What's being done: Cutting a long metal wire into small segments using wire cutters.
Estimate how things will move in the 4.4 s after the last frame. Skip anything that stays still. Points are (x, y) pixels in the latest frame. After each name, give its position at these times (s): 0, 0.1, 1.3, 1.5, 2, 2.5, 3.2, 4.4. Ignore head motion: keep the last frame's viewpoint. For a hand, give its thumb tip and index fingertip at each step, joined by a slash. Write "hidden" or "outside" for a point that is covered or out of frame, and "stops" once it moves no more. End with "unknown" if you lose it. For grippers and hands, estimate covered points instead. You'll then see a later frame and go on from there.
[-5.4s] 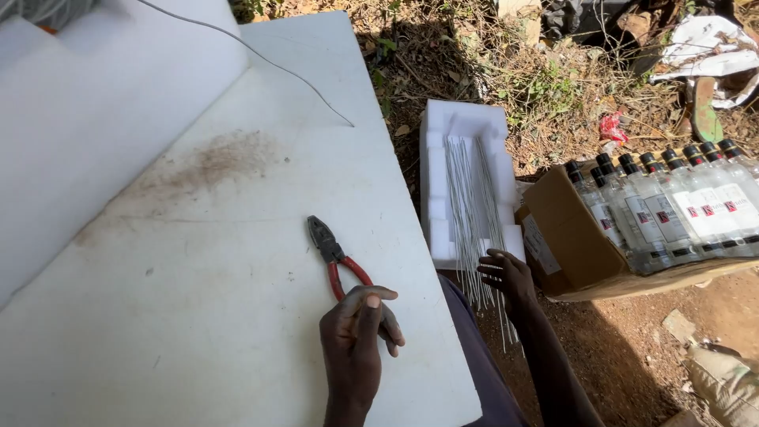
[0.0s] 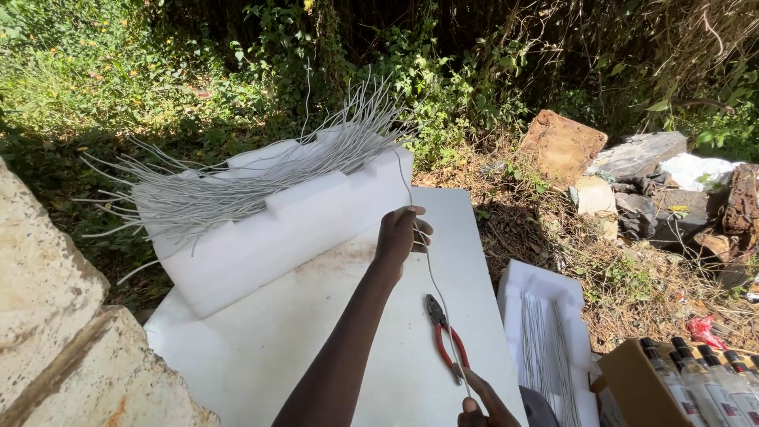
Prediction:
long grey metal wire: (427, 255) (430, 255) (466, 253) (469, 256) (453, 266) (452, 272) (446, 279) (429, 284)
left hand: (412, 217)/(427, 217) (432, 248)/(448, 246) (436, 407)/outside (436, 404)/outside (436, 413)/outside (435, 422)/outside (437, 426)/outside outside

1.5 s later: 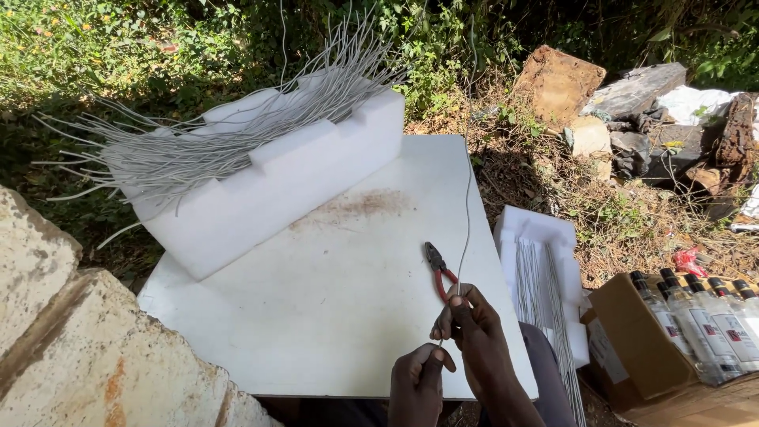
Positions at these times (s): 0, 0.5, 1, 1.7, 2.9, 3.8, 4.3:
long grey metal wire: (467, 199) (452, 211) (450, 217) (444, 224) (427, 231) (485, 243) (472, 263)
left hand: (439, 346)/(450, 374) (438, 354)/(445, 378) (439, 362)/(449, 391) (441, 366)/(448, 400) (455, 377)/(458, 417) (449, 365)/(463, 401) (455, 372)/(470, 390)
right hand: (451, 294)/(446, 307) (431, 298)/(430, 309) (441, 266)/(433, 264) (455, 283)/(441, 293) (447, 276)/(441, 301) (480, 274)/(466, 288) (464, 283)/(461, 284)

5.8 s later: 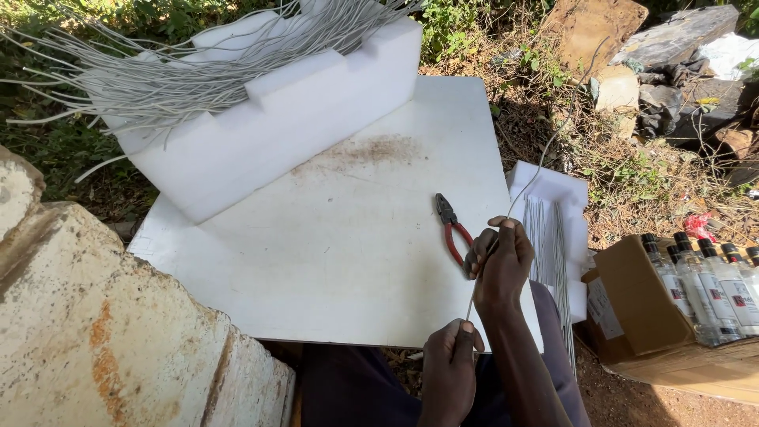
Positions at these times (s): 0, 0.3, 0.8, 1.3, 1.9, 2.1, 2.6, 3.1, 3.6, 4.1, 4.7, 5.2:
long grey metal wire: (508, 216) (508, 219) (494, 215) (479, 227) (474, 237) (474, 240) (471, 246) (464, 256) (466, 273) (466, 281) (456, 279) (465, 292)
left hand: (466, 319)/(477, 354) (470, 323)/(478, 359) (466, 325)/(474, 362) (456, 307)/(471, 332) (450, 312)/(456, 318) (449, 315)/(457, 324) (448, 317)/(459, 327) (449, 316)/(448, 306) (457, 319)/(458, 309) (458, 319)/(462, 313) (445, 307)/(457, 307) (463, 293)/(468, 322)
right hand: (506, 222)/(488, 228) (510, 224)/(491, 235) (498, 221)/(480, 240) (483, 218)/(471, 228) (479, 213)/(459, 233) (477, 217)/(457, 236) (506, 210)/(464, 232) (482, 211)/(468, 260) (486, 219)/(479, 259) (477, 227)/(475, 257) (498, 209)/(477, 230) (500, 220)/(481, 230)

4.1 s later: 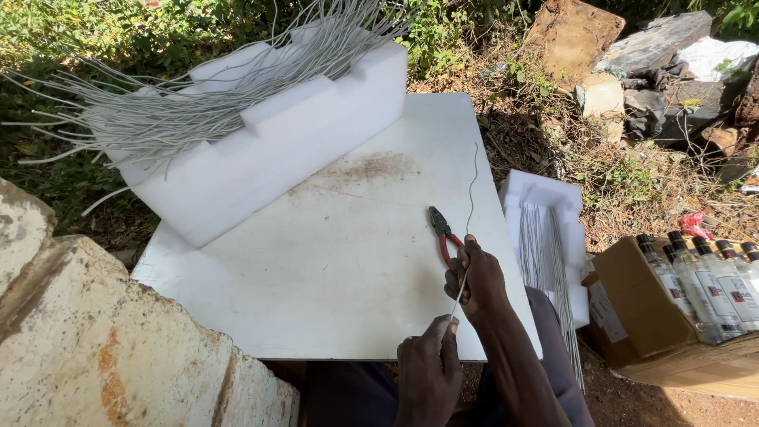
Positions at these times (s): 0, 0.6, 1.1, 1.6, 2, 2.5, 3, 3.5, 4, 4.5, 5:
long grey metal wire: (460, 291) (449, 289) (459, 302) (459, 313) (461, 311) (468, 315) (446, 307) (460, 318) (455, 329) stops
left hand: (454, 329)/(458, 323) (440, 318)/(451, 317) (457, 303)/(463, 332) (459, 313)/(465, 344) (460, 312)/(468, 345) (470, 317)/(467, 349) (453, 305)/(453, 330) (462, 310)/(463, 344) (455, 327)/(448, 355) (460, 337)/(454, 356) (463, 325)/(465, 359)
right hand: (467, 238)/(467, 267) (486, 220)/(467, 241) (489, 230)/(471, 240) (495, 234)/(476, 251) (497, 227)/(472, 245) (487, 227)/(470, 247) (469, 233)/(449, 252) (497, 229)/(479, 259) (473, 241)/(470, 274) (463, 236)/(462, 271) (480, 232)/(465, 247)

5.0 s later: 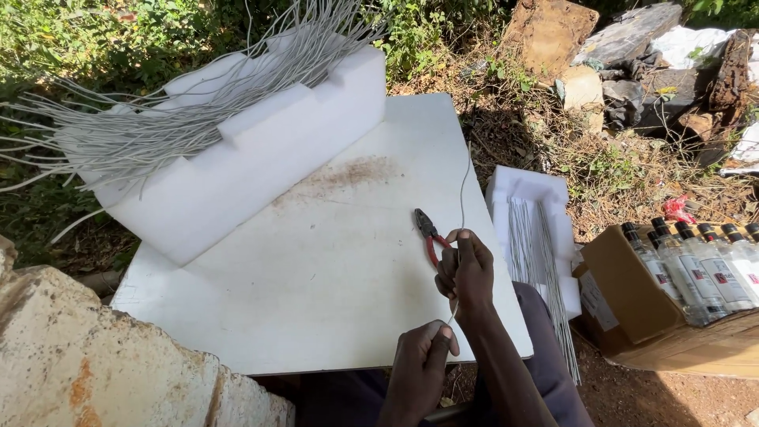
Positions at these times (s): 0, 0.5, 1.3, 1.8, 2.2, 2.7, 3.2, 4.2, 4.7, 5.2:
long grey metal wire: (445, 333) (441, 339) (425, 331) (421, 330) (416, 335) (423, 339) (424, 345) (400, 343) (392, 350) (389, 358)
left hand: (449, 326)/(453, 359) (445, 327)/(450, 361) (429, 312)/(435, 339) (430, 310)/(433, 341) (424, 324)/(428, 353) (438, 313)/(430, 335) (434, 323)/(428, 348) (416, 311)/(420, 341) (412, 289)/(421, 312) (412, 299)/(416, 312)
right hand: (462, 231)/(448, 247) (479, 228)/(459, 244) (465, 222)/(446, 241) (473, 202)/(453, 227) (472, 203)/(444, 224) (458, 212)/(451, 238) (445, 213)/(434, 242) (435, 223)/(430, 253) (454, 184)/(437, 210) (469, 186)/(453, 203)

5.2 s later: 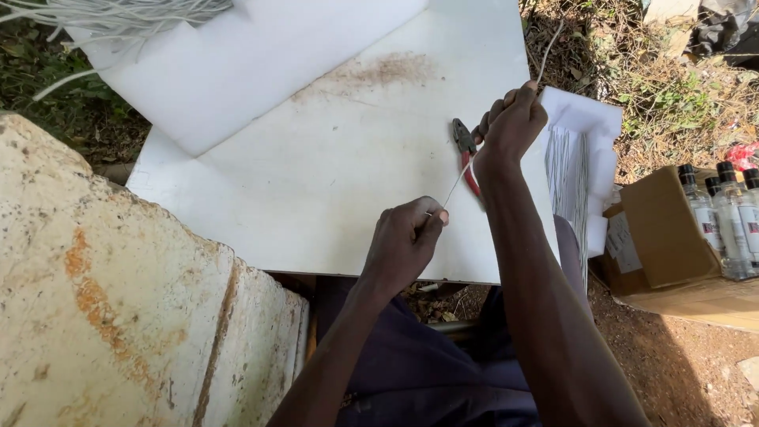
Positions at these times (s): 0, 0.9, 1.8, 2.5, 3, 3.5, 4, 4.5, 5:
long grey metal wire: (407, 270) (401, 276) (384, 264) (407, 254) (417, 260) (418, 260) (420, 268) (429, 273) (421, 275)
left hand: (441, 211)/(443, 227) (407, 273)/(397, 298) (398, 255)/(392, 274) (448, 194)/(453, 211) (455, 197)/(456, 212) (446, 193)/(451, 213) (452, 191)/(455, 215) (456, 196)/(463, 218) (449, 199)/(456, 217)
right hand: (528, 85)/(505, 105) (511, 62)/(499, 89) (480, 79)/(464, 110) (511, 78)/(483, 118) (511, 94)/(490, 123) (505, 91)/(461, 117) (483, 101)/(471, 128) (487, 109)/(469, 133) (459, 126)/(447, 143)

